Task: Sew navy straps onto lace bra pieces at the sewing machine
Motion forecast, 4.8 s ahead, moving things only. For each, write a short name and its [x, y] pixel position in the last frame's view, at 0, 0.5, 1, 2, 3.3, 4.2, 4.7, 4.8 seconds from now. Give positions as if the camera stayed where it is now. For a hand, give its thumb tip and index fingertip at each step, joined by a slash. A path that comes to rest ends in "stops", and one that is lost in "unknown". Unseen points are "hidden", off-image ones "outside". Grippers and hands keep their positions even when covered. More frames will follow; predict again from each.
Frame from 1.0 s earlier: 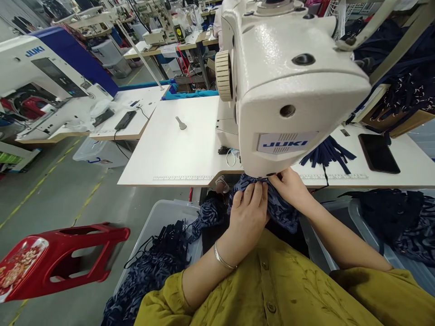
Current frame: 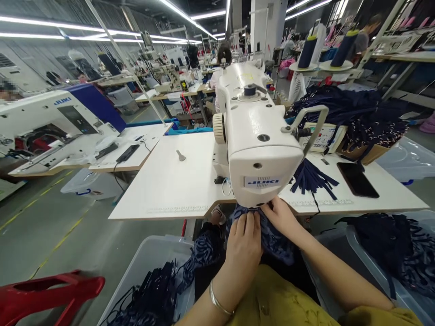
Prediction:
navy patterned lace bra: [271, 235] [269, 233] [298, 258] [270, 249] [262, 246] [263, 247] [264, 250] [267, 250]
navy strap: hidden hidden hidden [300, 178] [283, 199] [283, 200] hidden hidden
left hand: [253, 233]/[256, 214] [251, 231]/[258, 214] [298, 285]/[275, 238] [267, 229]/[258, 217] [258, 235]/[265, 225] [257, 236]/[265, 225] [262, 233]/[264, 218] [264, 232]/[263, 217]
right hand: [261, 201]/[261, 201] [271, 211]/[276, 225] [296, 221]/[292, 215] [302, 179]/[299, 185] [264, 209]/[262, 205] [265, 209]/[262, 205] [260, 195]/[256, 192] [257, 194]/[253, 191]

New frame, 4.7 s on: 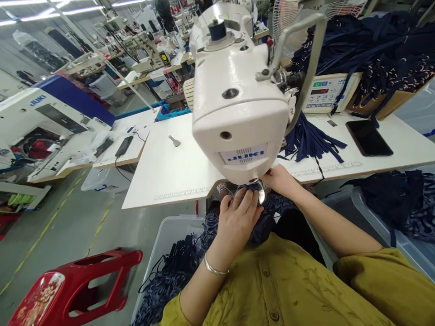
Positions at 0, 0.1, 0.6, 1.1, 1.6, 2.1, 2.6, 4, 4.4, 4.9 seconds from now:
navy patterned lace bra: [262, 222] [265, 222] [268, 215] [269, 218] [268, 217] [267, 218] [269, 217] [269, 224] [268, 234] [248, 204]
left hand: [260, 207]/[260, 193] [261, 206]/[260, 191] [262, 203]/[259, 188] [262, 202]/[256, 187] [261, 204]/[254, 189] [260, 206]/[259, 191] [262, 203]/[259, 188] [258, 205]/[264, 189] [260, 217]/[259, 230] [248, 222]/[254, 220]
right hand: [255, 170]/[252, 168] [253, 170]/[248, 167] [251, 170]/[246, 166] [252, 168]/[247, 165] [252, 169]/[247, 167] [251, 171]/[243, 162] [252, 169]/[247, 167] [268, 200]/[266, 207] [260, 206]/[259, 210] [255, 186]/[258, 192]

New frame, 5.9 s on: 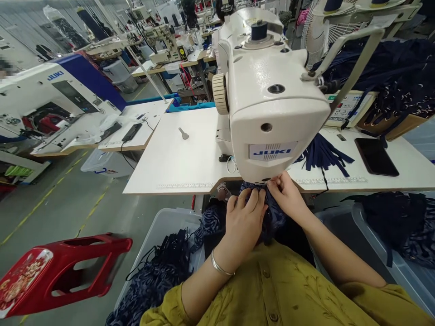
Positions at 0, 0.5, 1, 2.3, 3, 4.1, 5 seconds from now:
navy patterned lace bra: [271, 213] [271, 215] [268, 216] [237, 198] [252, 202] [254, 199] [242, 198]
navy lace bra with straps: hidden hidden hidden [206, 117] [203, 128] [189, 142] [189, 142]
left hand: [264, 205]/[265, 191] [265, 204]/[264, 189] [260, 201]/[260, 188] [219, 206]/[220, 184] [213, 167]/[208, 163] [248, 204]/[236, 185] [215, 198]/[222, 177]

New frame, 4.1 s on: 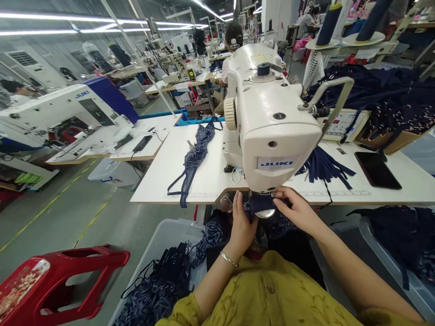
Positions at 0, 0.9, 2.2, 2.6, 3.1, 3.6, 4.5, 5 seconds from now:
navy patterned lace bra: [260, 208] [247, 207] [250, 202] [250, 200] [245, 203] [243, 203] [242, 203] [240, 207]
left hand: [253, 213]/[242, 194] [222, 207]/[228, 186] [253, 217]/[269, 211] [255, 215]/[271, 203] [254, 214]/[268, 202] [255, 215]/[266, 201] [256, 216]/[265, 201] [252, 216]/[265, 201]
right hand: [275, 199]/[271, 190] [274, 197]/[271, 195] [270, 196]/[267, 192] [275, 196]/[268, 189] [273, 195]/[263, 187] [272, 192]/[264, 193] [272, 192]/[267, 199] [271, 192]/[263, 195]

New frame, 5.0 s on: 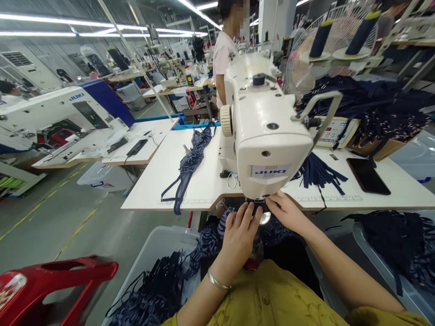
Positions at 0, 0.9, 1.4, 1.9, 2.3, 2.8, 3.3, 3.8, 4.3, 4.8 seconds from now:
navy patterned lace bra: [235, 215] [258, 213] [269, 250] [282, 225] [285, 227] [246, 258] [263, 255] [260, 255] [259, 256] [262, 260]
left hand: [247, 224]/[260, 208] [243, 223]/[262, 207] [261, 247]/[257, 241] [187, 243]/[180, 256] unknown
right hand: [266, 199]/[258, 202] [269, 194]/[267, 195] [291, 240]/[283, 244] [369, 176]/[360, 175] [356, 178]/[349, 178] [268, 226]/[262, 222] [260, 229]/[258, 227] [262, 230]/[255, 227] [260, 230]/[253, 227] [260, 230]/[258, 237]

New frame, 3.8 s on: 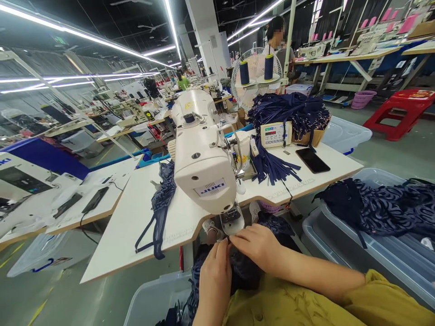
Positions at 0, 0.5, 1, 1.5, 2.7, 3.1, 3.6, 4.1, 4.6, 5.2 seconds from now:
navy patterned lace bra: [241, 267] [240, 268] [244, 271] [240, 269] [245, 265] [248, 259] [242, 256] [248, 258] [240, 252] [236, 253]
left hand: [228, 248]/[231, 245] [224, 256]/[233, 246] [230, 253]/[233, 257] [228, 248]/[230, 250] [229, 250]/[231, 244] [241, 251]/[242, 251] [244, 250]/[244, 254] [249, 255]/[254, 253] [248, 255]/[247, 252] [249, 258]/[247, 245]
right hand: [236, 242]/[232, 241] [234, 243]/[230, 242] [235, 243]/[237, 250] [235, 244]/[228, 243] [241, 256]/[243, 257] [243, 244]/[241, 249] [246, 242]/[247, 248] [249, 242]/[242, 245] [251, 251]/[255, 253] [254, 251]/[256, 258]

